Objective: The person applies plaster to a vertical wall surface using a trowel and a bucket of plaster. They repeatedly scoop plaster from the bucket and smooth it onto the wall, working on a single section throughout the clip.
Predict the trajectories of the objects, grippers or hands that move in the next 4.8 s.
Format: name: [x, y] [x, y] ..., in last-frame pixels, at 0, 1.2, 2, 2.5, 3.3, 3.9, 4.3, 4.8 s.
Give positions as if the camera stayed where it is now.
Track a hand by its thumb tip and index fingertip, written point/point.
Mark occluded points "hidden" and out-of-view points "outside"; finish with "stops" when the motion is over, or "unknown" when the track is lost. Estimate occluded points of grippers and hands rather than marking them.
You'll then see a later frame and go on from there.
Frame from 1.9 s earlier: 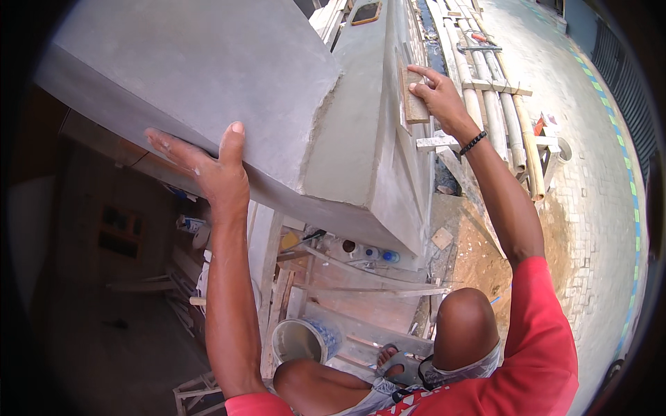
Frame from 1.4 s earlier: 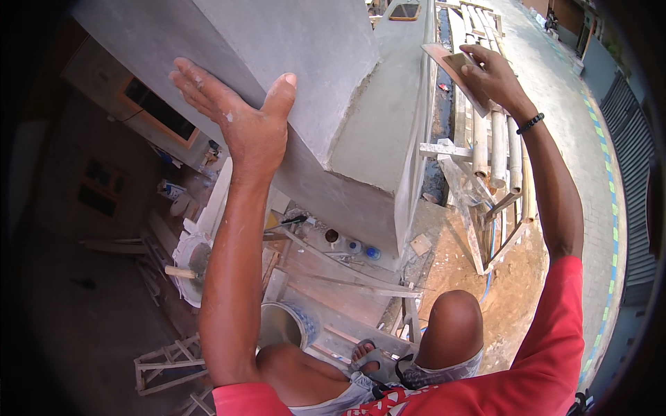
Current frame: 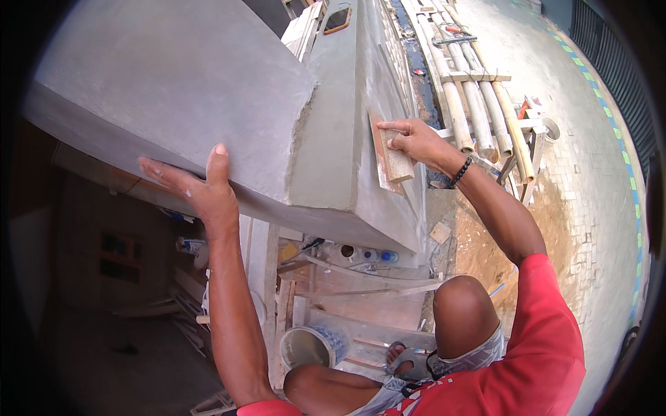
flat plastering trowel: [389, 153] [367, 119] [392, 103] [410, 78] [383, 58] [408, 43] [382, 64] [380, 66]
left hand: [218, 146]/[146, 162] [215, 144]/[147, 161] [219, 146]/[147, 161] [235, 142]/[148, 156] [242, 138]/[149, 154] [240, 137]/[154, 153] [238, 142]/[147, 157] unknown
right hand: [388, 135]/[374, 119] [377, 114]/[359, 96] [392, 96]/[376, 78] [416, 69]/[398, 53] [376, 42]/[363, 44] [399, 28]/[377, 23] [367, 51]/[359, 59] [359, 49]/[358, 57]

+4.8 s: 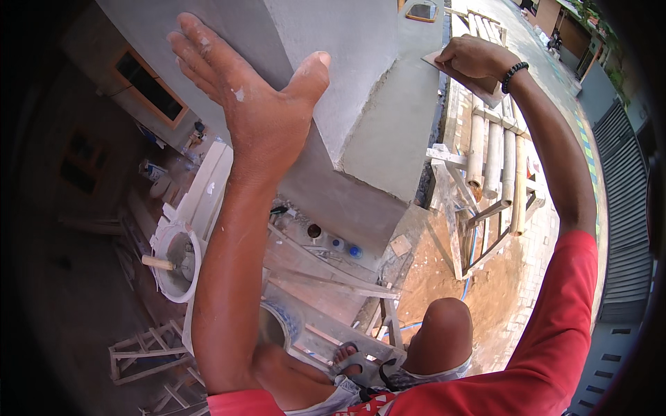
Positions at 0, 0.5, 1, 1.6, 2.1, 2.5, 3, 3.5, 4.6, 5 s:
flat plastering trowel: [464, 78] [467, 75] [466, 89] [445, 93] [432, 124] [426, 149] [418, 214] [430, 224] [431, 279] [376, 304]
right hand: [455, 52]/[447, 58] [456, 46]/[452, 55] [473, 82]/[461, 55] [457, 90]/[443, 64] [447, 121]/[435, 94] [441, 157]/[430, 127] [432, 216]/[419, 189] [437, 228]/[426, 204] [432, 277]/[416, 269] [369, 299]/[362, 293]

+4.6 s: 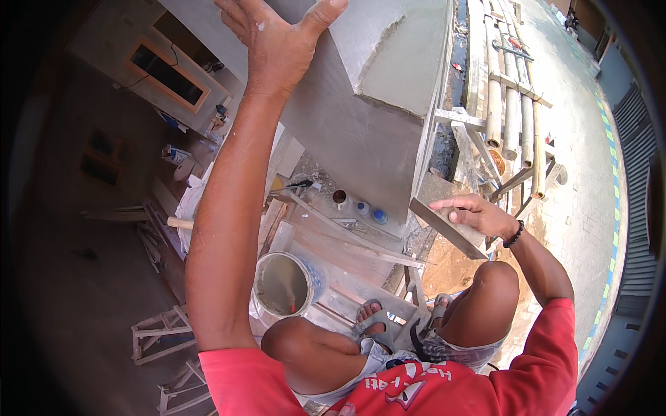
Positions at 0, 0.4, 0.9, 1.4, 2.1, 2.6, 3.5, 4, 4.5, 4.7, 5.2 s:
flat plastering trowel: [448, 219] [395, 250] [291, 287] [286, 284] [250, 228] [254, 239] [256, 239] [299, 232] [446, 215] [456, 184] [430, 157]
white plaster bucket: [190, 220] [190, 220] [190, 220] [202, 224] [216, 234] [222, 230] [231, 226] [218, 223] [218, 232] [221, 232] [253, 218]
left hand: [324, 4]/outside [217, 253]/[183, 248] [222, 282]/[214, 290] [219, 243]/[222, 243] [214, 255]/[213, 248] [219, 250]/[218, 240] [221, 250]/[216, 238] [211, 259]/[212, 257] [202, 253]/[211, 252] [198, 253]/[205, 253] [165, 213]/[145, 219]
right hand: [449, 217]/[433, 210] [388, 244]/[381, 240] [276, 282]/[283, 282] [282, 275]/[284, 274] [242, 223]/[244, 220] [249, 229]/[252, 228] [252, 225]/[252, 229] [311, 228]/[291, 217] [448, 225]/[447, 182] [452, 198]/[466, 154] [437, 181]/[435, 139]

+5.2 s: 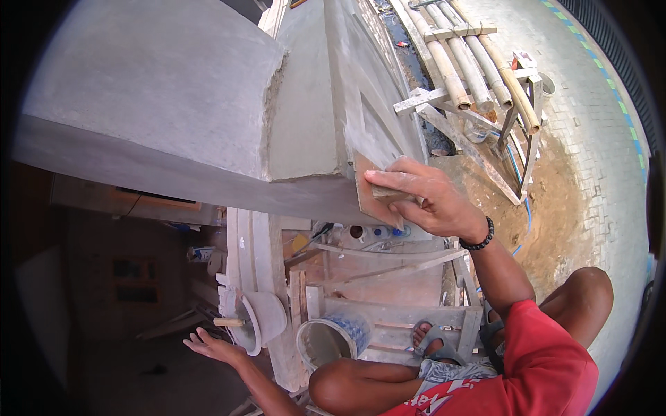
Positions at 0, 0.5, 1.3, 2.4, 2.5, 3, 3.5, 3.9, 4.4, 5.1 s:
flat plastering trowel: [378, 191] [376, 198] [377, 166] [362, 144] [373, 152] [384, 158] [420, 120] [374, 97] [358, 109] [365, 54]
left hand: [197, 331]/[185, 340] [109, 129]/[86, 170] [138, 107]/[87, 157] [138, 107]/[88, 157] [137, 107]/[87, 157] [139, 108]/[84, 159] [151, 102]/[87, 150] [160, 93]/[93, 144] [159, 100]/[91, 146] [152, 105]/[91, 153]
right hand: [402, 207]/[369, 173] [404, 207]/[369, 184] [405, 180]/[372, 153] [387, 155]/[353, 128] [395, 161]/[362, 139] [405, 165]/[372, 138] [436, 130]/[414, 84] [398, 93]/[358, 75] [376, 94]/[355, 92] [360, 49]/[350, 43]

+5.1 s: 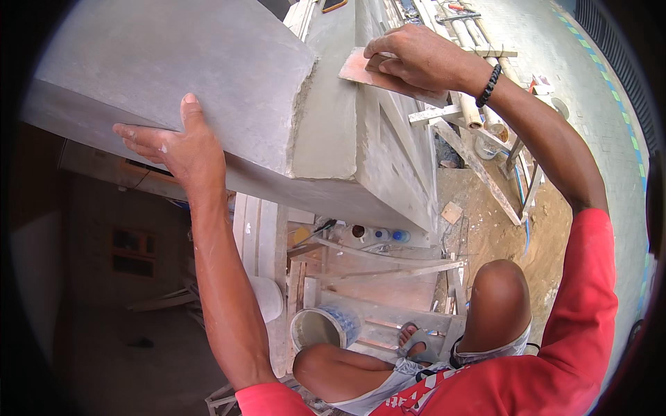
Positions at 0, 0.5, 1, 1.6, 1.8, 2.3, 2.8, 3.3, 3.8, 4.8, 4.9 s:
flat plastering trowel: [385, 75] [370, 163] [382, 195] [416, 139] [374, 122] [376, 121] [384, 97] [394, 158] [391, 150] [386, 121] [382, 123]
right hand: [381, 71]/[373, 63] [387, 168]/[364, 142] [397, 199]/[375, 177] [434, 138]/[404, 123] [390, 125]/[393, 119] [386, 110]/[387, 118] [392, 82]/[363, 73] [403, 158]/[380, 136] [397, 154]/[376, 126] [416, 112]/[372, 87] [412, 115]/[368, 92]

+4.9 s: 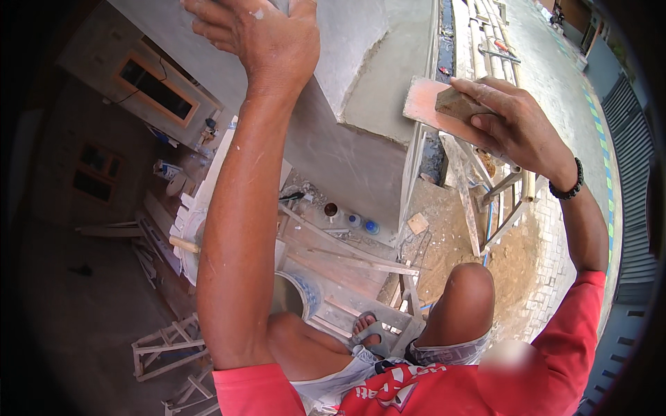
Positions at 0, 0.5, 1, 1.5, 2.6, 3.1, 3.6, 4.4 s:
flat plastering trowel: [453, 110] [444, 81] [452, 103] [417, 183] [422, 142] [424, 159] [445, 162] [453, 163]
right hand: [479, 116]/[455, 79] [464, 80]/[444, 56] [457, 96]/[455, 65] [422, 175]/[420, 148] [432, 153]/[423, 115] [437, 166]/[421, 133] [456, 165]/[436, 132] [465, 167]/[446, 133]

